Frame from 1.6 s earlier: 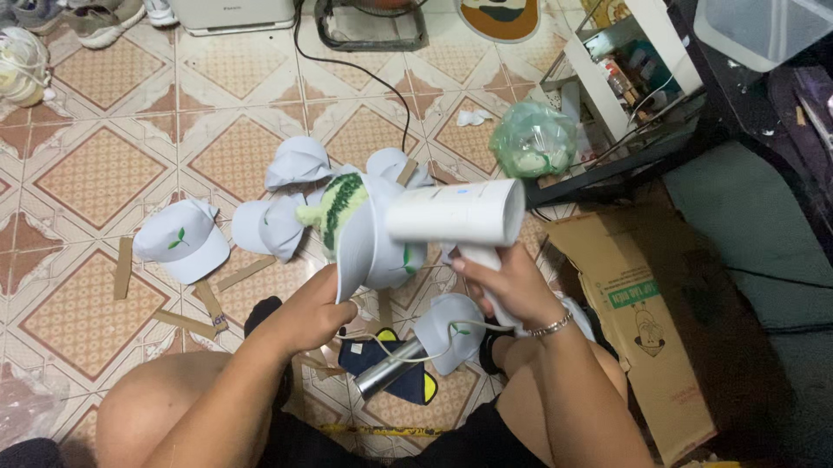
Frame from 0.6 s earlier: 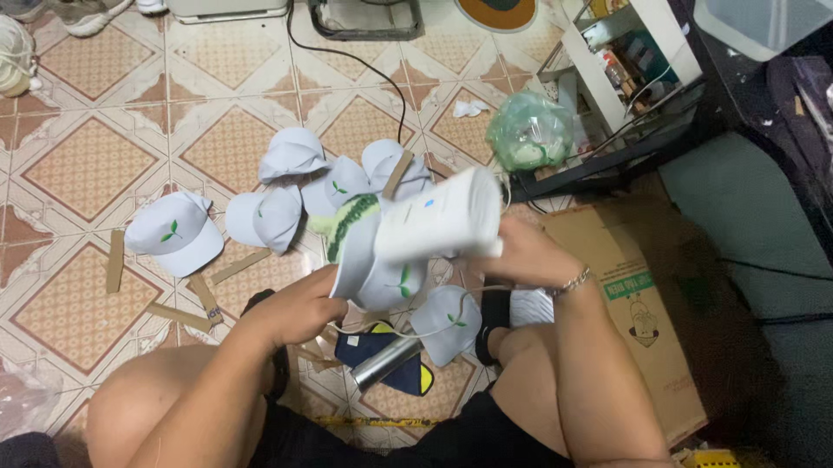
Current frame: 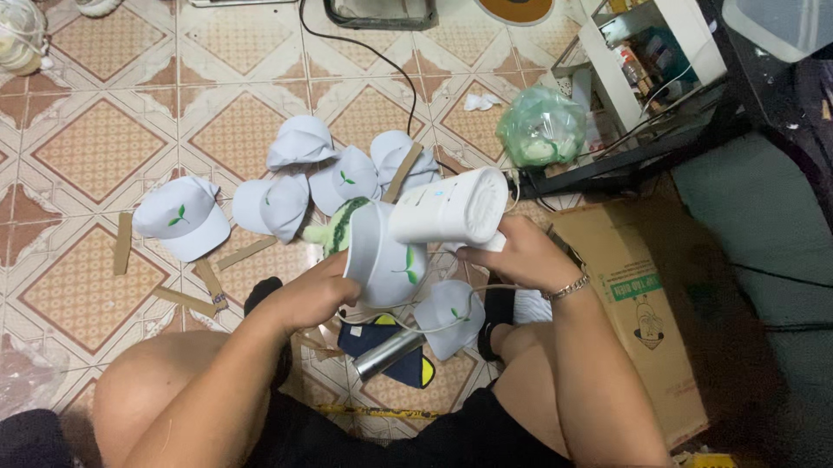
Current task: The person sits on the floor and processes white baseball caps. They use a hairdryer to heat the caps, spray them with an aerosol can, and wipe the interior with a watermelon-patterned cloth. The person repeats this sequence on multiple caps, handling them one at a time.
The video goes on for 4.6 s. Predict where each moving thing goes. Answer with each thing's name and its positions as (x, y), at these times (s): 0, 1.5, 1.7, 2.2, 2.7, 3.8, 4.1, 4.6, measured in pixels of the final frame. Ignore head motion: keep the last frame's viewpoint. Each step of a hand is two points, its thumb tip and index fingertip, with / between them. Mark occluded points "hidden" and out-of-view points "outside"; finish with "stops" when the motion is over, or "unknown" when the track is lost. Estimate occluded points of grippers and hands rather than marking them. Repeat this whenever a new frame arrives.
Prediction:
white baseball cap with green sprout logo: (385, 256) (396, 256) (387, 243) (385, 235) (373, 227) (338, 197) (334, 178) (333, 165)
white handheld steamer dryer: (450, 211) (473, 199) (480, 188) (456, 187) (467, 187) (453, 184) (442, 194) (443, 203)
watermelon-patterned plush: (335, 229) (353, 223) (343, 210) (335, 210) (332, 193) hidden hidden hidden
left hand: (354, 296)/(377, 268) (363, 300)/(378, 246) (362, 293)/(370, 280) (360, 293)/(362, 233) (346, 282)/(356, 263) (337, 254)/(344, 227) (337, 245)/(341, 222) (324, 233)/(333, 190)
right hand: (463, 264)/(459, 241) (489, 245)/(485, 236) (485, 238)/(485, 237) (470, 234)/(470, 224) (476, 238)/(480, 234) (435, 232)/(440, 232) (424, 241)/(432, 242) (417, 247)/(420, 244)

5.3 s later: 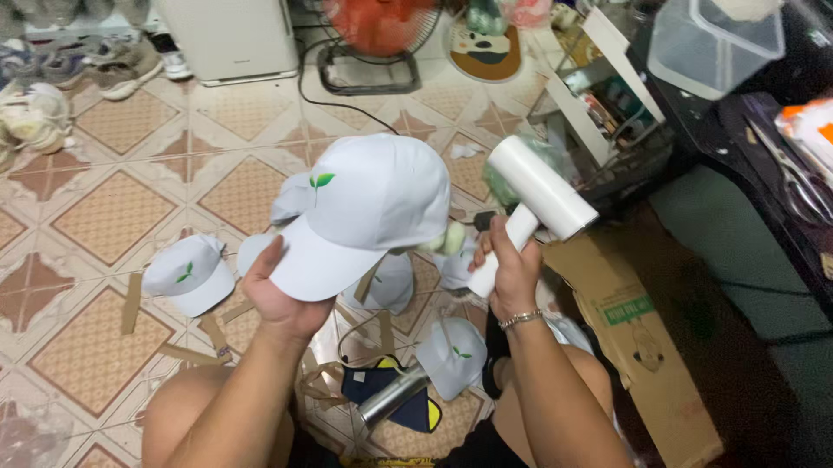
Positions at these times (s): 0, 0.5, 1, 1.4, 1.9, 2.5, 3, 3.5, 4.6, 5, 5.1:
white baseball cap with green sprout logo: (366, 208) (381, 213) (369, 221) (350, 218) (319, 211) (325, 207) (321, 208) (326, 211) (341, 216) (353, 224) (354, 231)
white handheld steamer dryer: (540, 190) (513, 203) (480, 227) (466, 226) (431, 235) (443, 226) (436, 239) (442, 236) (469, 222) (477, 220) (470, 237)
watermelon-patterned plush: (440, 241) (422, 285) (387, 285) (366, 281) (343, 267) (346, 264) (342, 266) (345, 267) (350, 277) (358, 280) (355, 284)
left hand: (277, 238)/(315, 211) (283, 255)/(343, 201) (412, 279)/(374, 240) (397, 268)/(349, 230) (378, 255)/(323, 225) (381, 262)/(328, 232) (379, 260)/(328, 228) (381, 262)/(332, 234) (373, 263)/(332, 231) (346, 265)/(339, 233) (335, 265)/(335, 235)
right hand: (494, 221)/(490, 228) (447, 246)/(467, 233) (423, 252)/(438, 238) (427, 254)/(423, 252) (419, 281)/(425, 274) (424, 274)/(432, 275) (430, 281)/(439, 269) (433, 279)/(442, 269) (450, 267)/(461, 265) (464, 267)/(472, 264) (461, 278)/(466, 272)

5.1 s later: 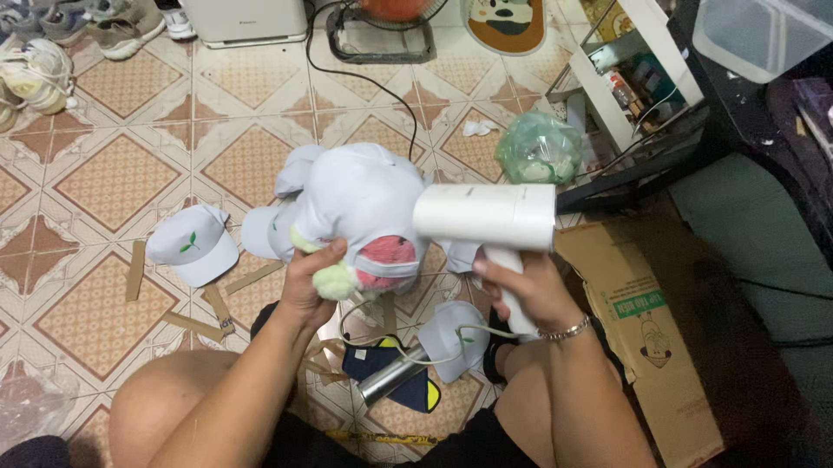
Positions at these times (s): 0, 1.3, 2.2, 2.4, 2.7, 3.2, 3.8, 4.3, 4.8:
white baseball cap with green sprout logo: (363, 208) (349, 199) (337, 221) (340, 225) (343, 229) (356, 195) (401, 264) (380, 237) (346, 197)
white handheld steamer dryer: (485, 218) (479, 223) (469, 257) (492, 221) (499, 217) (534, 187) (553, 174) (543, 172) (465, 210)
watermelon-patterned plush: (363, 264) (332, 260) (308, 283) (307, 292) (308, 302) (350, 300) hidden hidden (295, 181)
left hand: (342, 243)/(344, 211) (306, 244)/(334, 217) (282, 234)/(333, 208) (283, 231)/(332, 210) (281, 236)/(324, 213) (355, 292)/(335, 227) (259, 257)/(332, 225) (370, 293)/(374, 254) (371, 258)/(369, 244)
right hand: (474, 262)/(480, 255) (470, 281)/(475, 267) (471, 299)/(473, 265) (473, 282)/(474, 265) (480, 267)/(481, 256) (488, 222)/(489, 220) (505, 209)/(505, 209) (504, 200)/(523, 207) (453, 252)/(458, 246)

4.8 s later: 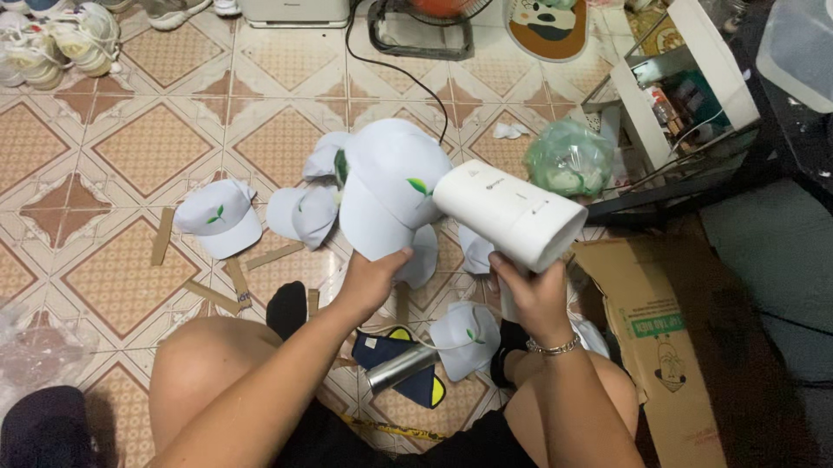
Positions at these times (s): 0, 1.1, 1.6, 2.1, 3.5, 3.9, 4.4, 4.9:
white baseball cap with green sprout logo: (388, 189) (405, 204) (408, 205) (402, 205) (396, 205) (400, 218) (371, 218) (359, 205)
white handheld steamer dryer: (509, 216) (473, 223) (509, 196) (488, 214) (515, 204) (530, 192) (454, 228) (471, 222)
watermelon-patterned plush: (341, 166) (353, 188) (352, 185) (350, 186) (348, 174) hidden hidden hidden
left hand: (406, 251)/(404, 237) (397, 283)/(404, 243) (400, 282)/(407, 252) (396, 286)/(402, 256) (379, 290)/(383, 284) (379, 277)/(385, 245) (372, 267)/(378, 232) (356, 248)/(360, 232)
right hand: (493, 256)/(497, 251) (476, 257)/(478, 252) (498, 241)/(498, 243) (489, 247)/(491, 240) (516, 241)/(511, 235) (515, 231)/(515, 231) (462, 265)/(465, 258) (478, 262)/(484, 256)

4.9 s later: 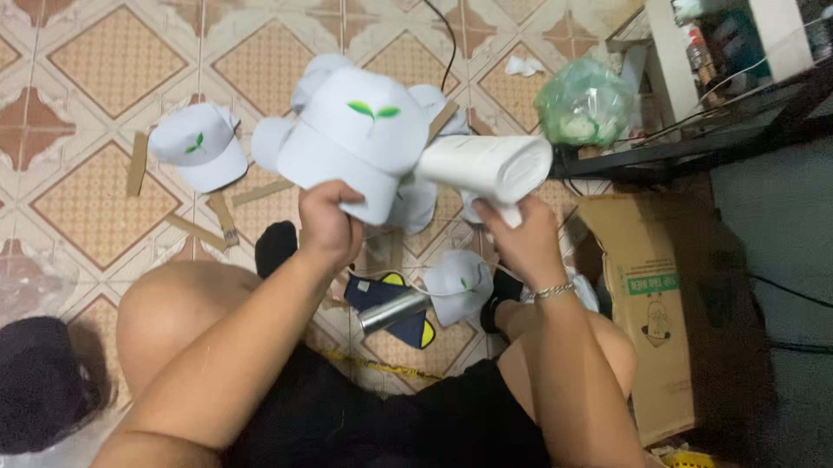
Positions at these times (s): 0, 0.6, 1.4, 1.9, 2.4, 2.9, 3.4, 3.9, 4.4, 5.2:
white baseball cap with green sprout logo: (354, 140) (345, 139) (342, 121) (405, 219) (477, 426) (534, 401) (498, 370) (255, 189) (196, 241) (237, 211)
white handheld steamer dryer: (484, 168) (405, 257) (379, 256) stops
watermelon-patterned plush: hidden (415, 184) (419, 167) (430, 284) (444, 422) outside (328, 440) stops
brown and cream patterned cloth: hidden hidden hidden hidden (433, 415) outside (382, 411) (351, 343) stops
bright green cloth: hidden hidden hidden hidden hidden (463, 345) (424, 300) (398, 270) stops
left hand: (351, 190)/(356, 172) (323, 162)/(330, 144) (314, 165)/(328, 124) (381, 297)/(417, 271) outside/(483, 455) outside (366, 435)/(418, 379) (272, 282)/(266, 224) (191, 316)/(180, 288) (211, 267)/(215, 229)
right hand: (484, 211)/(490, 205) (417, 284)/(423, 267) (403, 222)/(407, 208) (430, 328)/(433, 296) (539, 445)/(530, 436) (601, 404)/(599, 395) (539, 450)/(535, 436) (399, 244)/(404, 217) (314, 253)/(329, 237) (361, 199)/(363, 194)

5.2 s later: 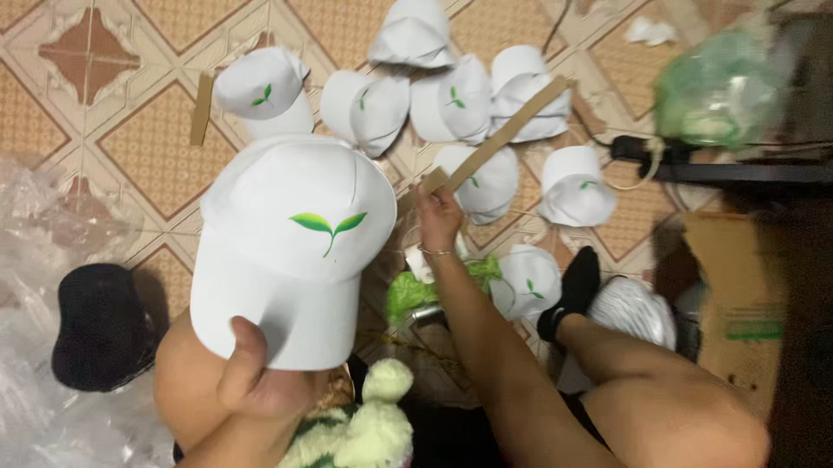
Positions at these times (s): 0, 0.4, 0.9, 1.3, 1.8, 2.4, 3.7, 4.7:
white baseball cap with green sprout logo: (294, 241) (390, 358) (577, 428) (572, 411) (609, 457) outside outside (665, 434)
short cardboard strip: (424, 189) (639, 245) outside outside outside (603, 414) hidden (623, 449)
left hand: (260, 328)/(267, 252) outside/(400, 416) outside/(567, 467) outside/(539, 444) outside outside outside (585, 451)/(568, 413)
right hand: (425, 188)/(428, 181) (621, 246)/(617, 238) outside outside/(592, 449) outside (605, 434)/(604, 396) outside outside

